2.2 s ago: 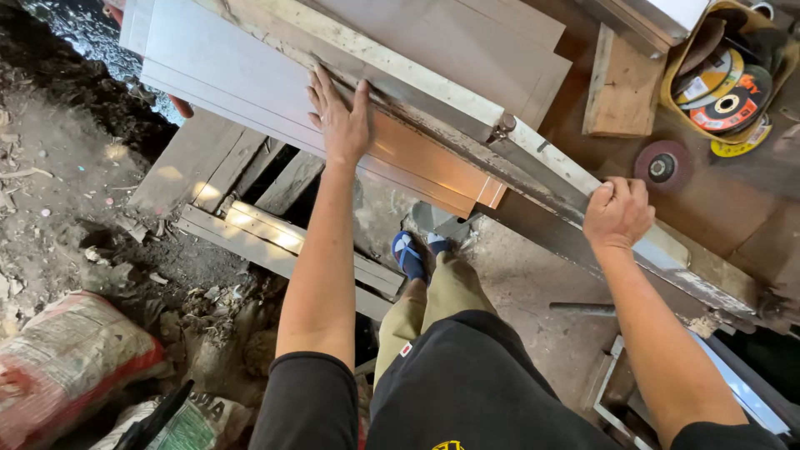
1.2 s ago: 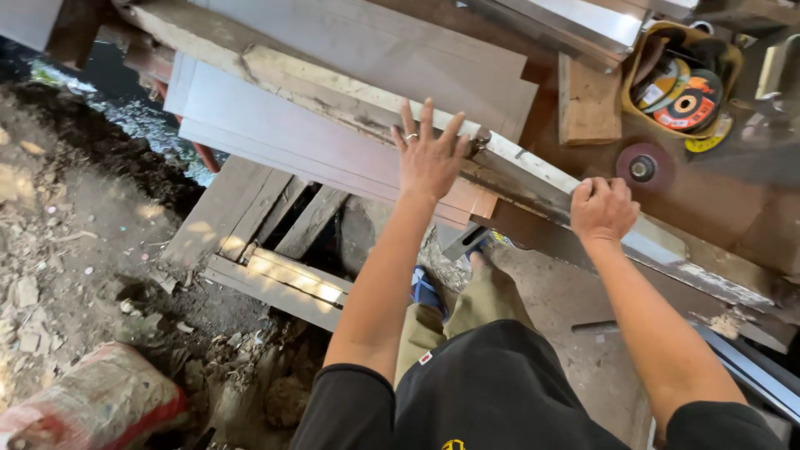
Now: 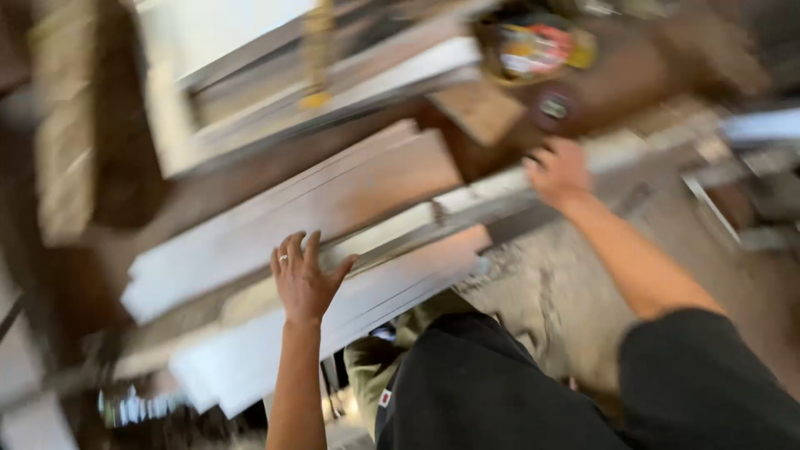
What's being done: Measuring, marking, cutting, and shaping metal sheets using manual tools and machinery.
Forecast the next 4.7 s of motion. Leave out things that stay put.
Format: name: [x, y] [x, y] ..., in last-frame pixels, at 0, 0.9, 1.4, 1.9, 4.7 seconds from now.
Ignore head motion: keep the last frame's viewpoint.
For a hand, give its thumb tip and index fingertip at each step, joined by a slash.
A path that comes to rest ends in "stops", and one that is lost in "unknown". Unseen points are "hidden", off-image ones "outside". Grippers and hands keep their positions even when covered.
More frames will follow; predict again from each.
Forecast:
steel clamp screw with crank handle: hidden [775, 51] [795, 68] hidden hidden
left hand: [344, 257]/[312, 237] [567, 187]/[560, 126] [572, 180]/[569, 122] [570, 172]/[564, 116] [432, 250]/[425, 243]
right hand: [529, 165]/[536, 152] outside [770, 169]/[797, 135] unknown

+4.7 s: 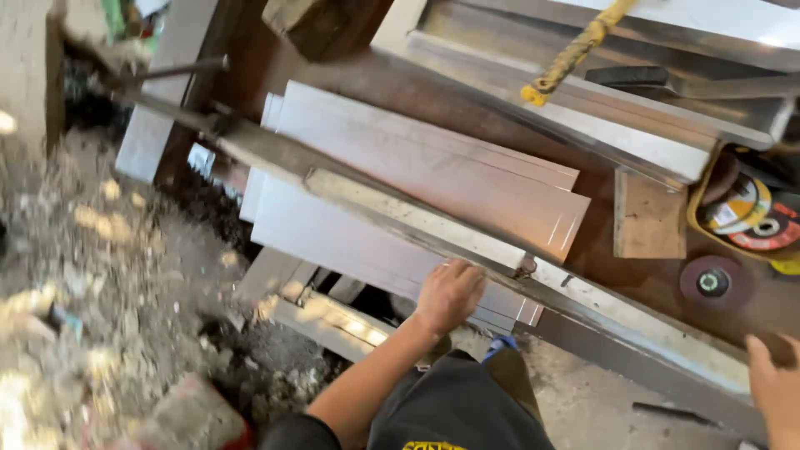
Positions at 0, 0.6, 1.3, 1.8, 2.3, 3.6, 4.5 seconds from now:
notched metal sheet with scribed lines: [412, 200] [412, 200] [412, 200] [412, 200] [412, 200] [352, 172] [358, 162]
left hand: [482, 287]/[482, 277] [633, 363]/[671, 323] [665, 359]/[697, 305] [733, 323]/[743, 305] [219, 171]/[228, 169] [181, 227]/[190, 232] [141, 142]/[134, 145]
right hand: [755, 353]/[772, 350] outside outside unknown

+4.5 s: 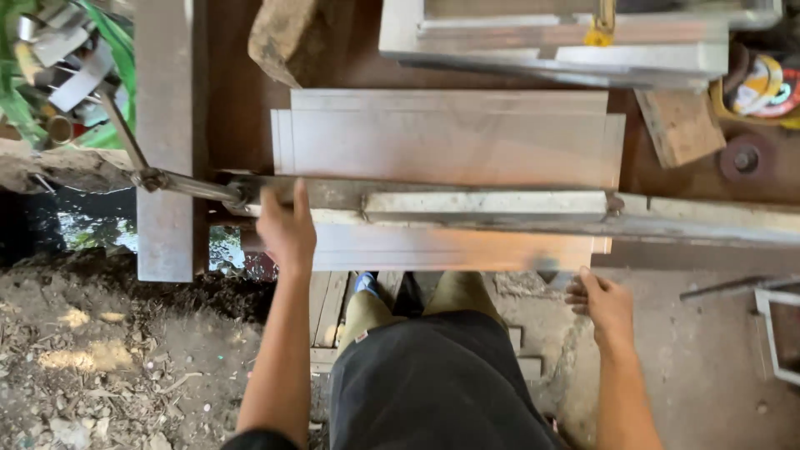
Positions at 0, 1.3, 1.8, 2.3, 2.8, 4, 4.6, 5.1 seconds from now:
notched metal sheet with scribed lines: [444, 169] [478, 155] [491, 141] [470, 135] [472, 134] [445, 135] [460, 145] [434, 145]
left hand: [303, 187]/[287, 192] [327, 270]/[344, 271] [324, 256]/[333, 250] [308, 246]/[316, 250] [295, 242]/[308, 246] [296, 233]/[276, 243] [300, 235]/[271, 256] [294, 234]/[276, 242]
right hand: [584, 273]/[576, 282] [588, 251]/[578, 240] [621, 257]/[608, 258] [594, 239]/[580, 249] [593, 243]/[587, 244] [587, 243]/[586, 242] [589, 245]/[589, 242] [583, 251]/[582, 248]

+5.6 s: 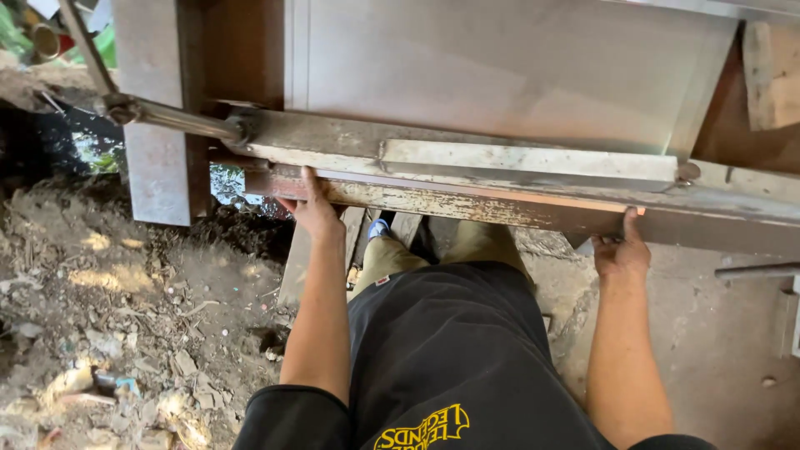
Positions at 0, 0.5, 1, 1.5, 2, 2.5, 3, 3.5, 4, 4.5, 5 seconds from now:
notched metal sheet with scribed lines: [500, 72] [488, 47] [488, 47] [488, 47] [488, 47] [488, 47] [488, 47] [488, 47] [487, 43] [447, 35] [459, 40]
steel clamp screw with crank handle: [120, 109] [120, 109] [158, 93] [193, 77] [141, 82] [146, 84] [150, 85] [127, 98] hidden hidden hidden
left hand: [304, 172]/[272, 189] [283, 185]/[288, 198] unknown
right hand: [635, 211]/[629, 210] [618, 225]/[618, 230] [453, 122]/[474, 122] [463, 123]/[481, 125] [461, 117]/[478, 116] [451, 122]/[467, 121] [464, 115]/[481, 115] [449, 127]/[468, 122] [684, 46]/[717, 58] [670, 19]/[694, 42] [677, 15]/[688, 41]

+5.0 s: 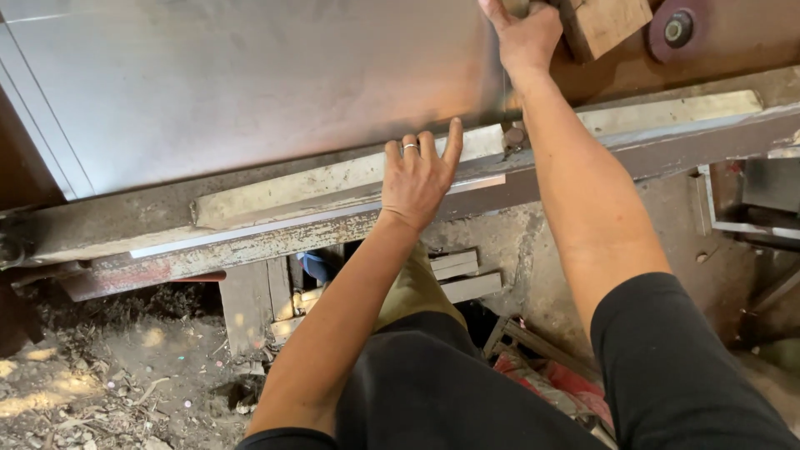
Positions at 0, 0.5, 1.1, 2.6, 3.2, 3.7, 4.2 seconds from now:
notched metal sheet with scribed lines: [269, 81] [272, 84] [308, 50] stops
left hand: [432, 158]/[453, 117] [433, 158]/[449, 122] [97, 201]/[108, 186] outside/[5, 295] outside outside outside
right hand: outside/[508, 18] outside/[511, 19] [467, 56]/[496, 39] [333, 124]/[349, 118] [337, 122]/[351, 120] [336, 130]/[353, 128] [334, 134]/[354, 131]

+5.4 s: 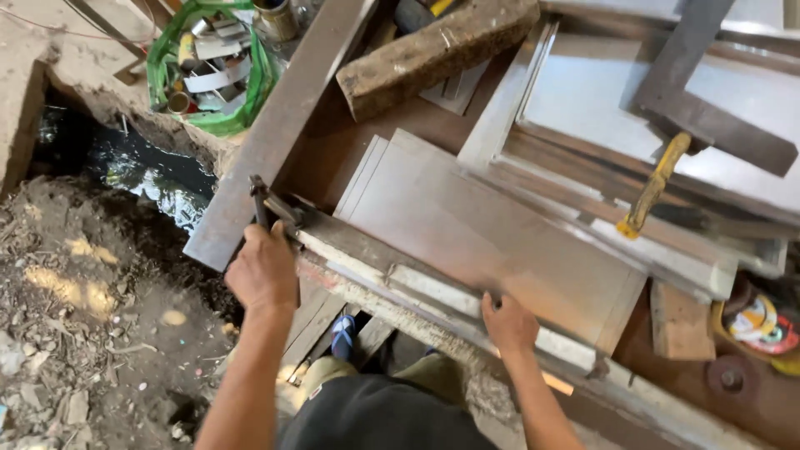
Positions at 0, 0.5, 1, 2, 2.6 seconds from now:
steel clamp screw with crank handle: [261, 200] [258, 224] [265, 222] [283, 157] [283, 157]
bending brake leaf with red handle: [556, 402] [556, 402] [556, 402] [511, 381] [549, 407]
left hand: [275, 224]/[259, 245] [242, 219]/[218, 231] [232, 179]/[216, 181] [282, 315]/[270, 319] [278, 350]/[266, 353]
right hand: [484, 296]/[497, 307] [500, 301]/[509, 317] [500, 298]/[509, 307] [524, 303]/[536, 322] [561, 445]/[523, 431]

